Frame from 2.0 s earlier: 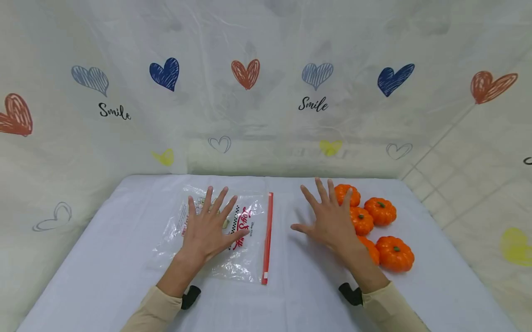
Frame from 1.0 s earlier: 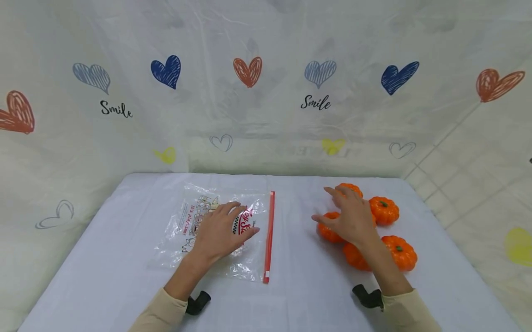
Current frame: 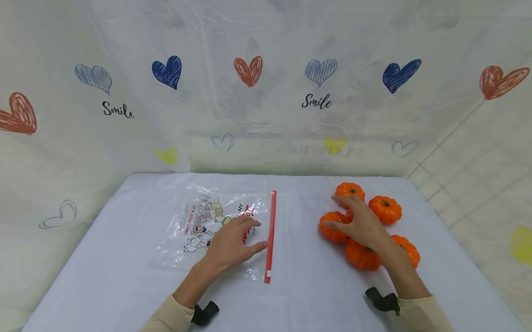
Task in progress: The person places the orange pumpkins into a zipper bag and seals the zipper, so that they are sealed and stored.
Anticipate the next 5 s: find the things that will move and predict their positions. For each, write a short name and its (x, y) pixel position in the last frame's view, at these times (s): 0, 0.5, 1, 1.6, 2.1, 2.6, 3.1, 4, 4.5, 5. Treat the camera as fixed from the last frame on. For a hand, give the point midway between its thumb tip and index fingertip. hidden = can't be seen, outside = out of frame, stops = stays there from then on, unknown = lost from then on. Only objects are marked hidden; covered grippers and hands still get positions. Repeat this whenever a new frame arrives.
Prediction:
clear printed zipper bag with red seal: (218, 232) (218, 232) (218, 232) (217, 232) (214, 226) (212, 221) (224, 209) (224, 206) (222, 208) (220, 210)
small orange pumpkin: (334, 227) (334, 227) (332, 227) (332, 227) (330, 226) (312, 219) (299, 211) (289, 208) (285, 210) (283, 213)
left hand: (271, 236) (274, 245) (277, 255) (273, 252) (264, 241) (263, 233) (264, 230) (258, 224) stops
right hand: (337, 211) (336, 217) (335, 220) (334, 223) (335, 226) (320, 219) (307, 210) (297, 207) (295, 209) (293, 212)

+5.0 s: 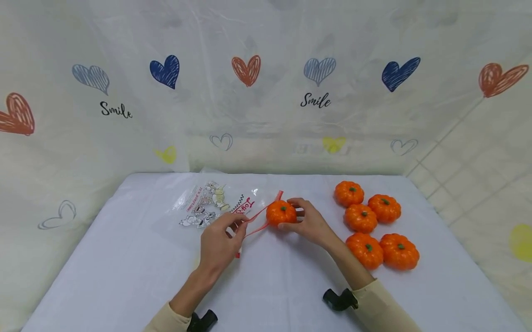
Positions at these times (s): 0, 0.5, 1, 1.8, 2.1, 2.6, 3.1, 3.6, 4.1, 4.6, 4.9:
clear printed zipper bag with red seal: (216, 210) (213, 215) stops
small orange pumpkin: (281, 214) (279, 213) (274, 213) (269, 214) (267, 215) (264, 214) (263, 212) (259, 210) (257, 210) (254, 210) (252, 210)
right hand: (291, 212) (291, 213) (286, 213) (280, 213) (280, 213) (276, 213) (277, 213) (274, 212) stops

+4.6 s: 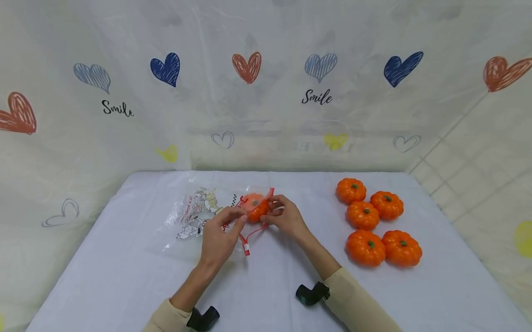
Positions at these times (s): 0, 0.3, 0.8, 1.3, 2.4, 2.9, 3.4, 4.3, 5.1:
right hand: (272, 209) (274, 208) (288, 201) (301, 196) (333, 198) (349, 201) (362, 209) (379, 231) (373, 244)

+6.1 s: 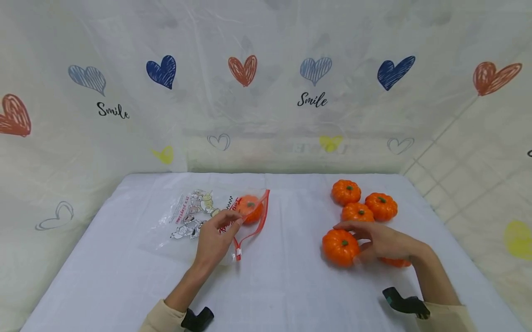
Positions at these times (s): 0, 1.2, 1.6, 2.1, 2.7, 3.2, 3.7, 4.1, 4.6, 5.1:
small orange pumpkin: (341, 247) (316, 220) (309, 217) (301, 216) (290, 213) (281, 215) (276, 219) (269, 226) (264, 222) (262, 217)
right hand: (352, 244) (328, 219) (320, 215) (315, 215) (304, 213) (296, 213) (289, 216) (282, 222) (276, 220) (276, 215)

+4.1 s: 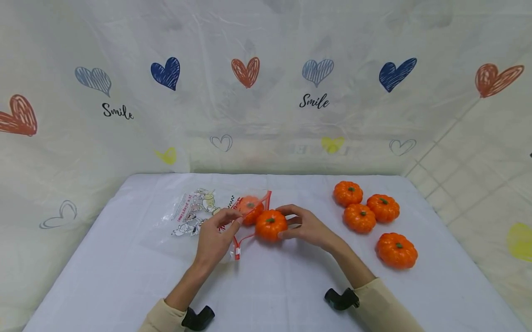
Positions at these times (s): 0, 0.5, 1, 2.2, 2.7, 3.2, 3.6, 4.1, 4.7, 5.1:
small orange pumpkin: (249, 209) (246, 206) (243, 203) (237, 200) (234, 199) (231, 198) stops
small orange pumpkin: (271, 226) (265, 222) (264, 217) (259, 215) (257, 213) (256, 210) stops
right hand: (284, 223) (278, 221) (277, 215) (275, 215) (273, 214) (273, 212) (273, 212) (283, 210) (306, 203) (319, 201)

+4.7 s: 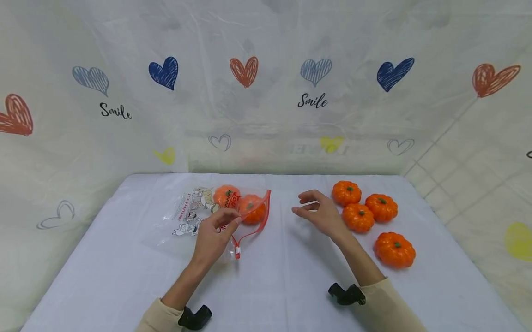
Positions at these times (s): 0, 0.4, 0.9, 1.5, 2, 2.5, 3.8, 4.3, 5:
small orange pumpkin: (357, 218) (357, 218) (357, 218) (357, 218) (357, 218) (357, 218) (350, 217) (347, 217) (334, 218)
right hand: (304, 203) (318, 201) (331, 198) (343, 198) (353, 196) (362, 199) (361, 212) (357, 216) (344, 217)

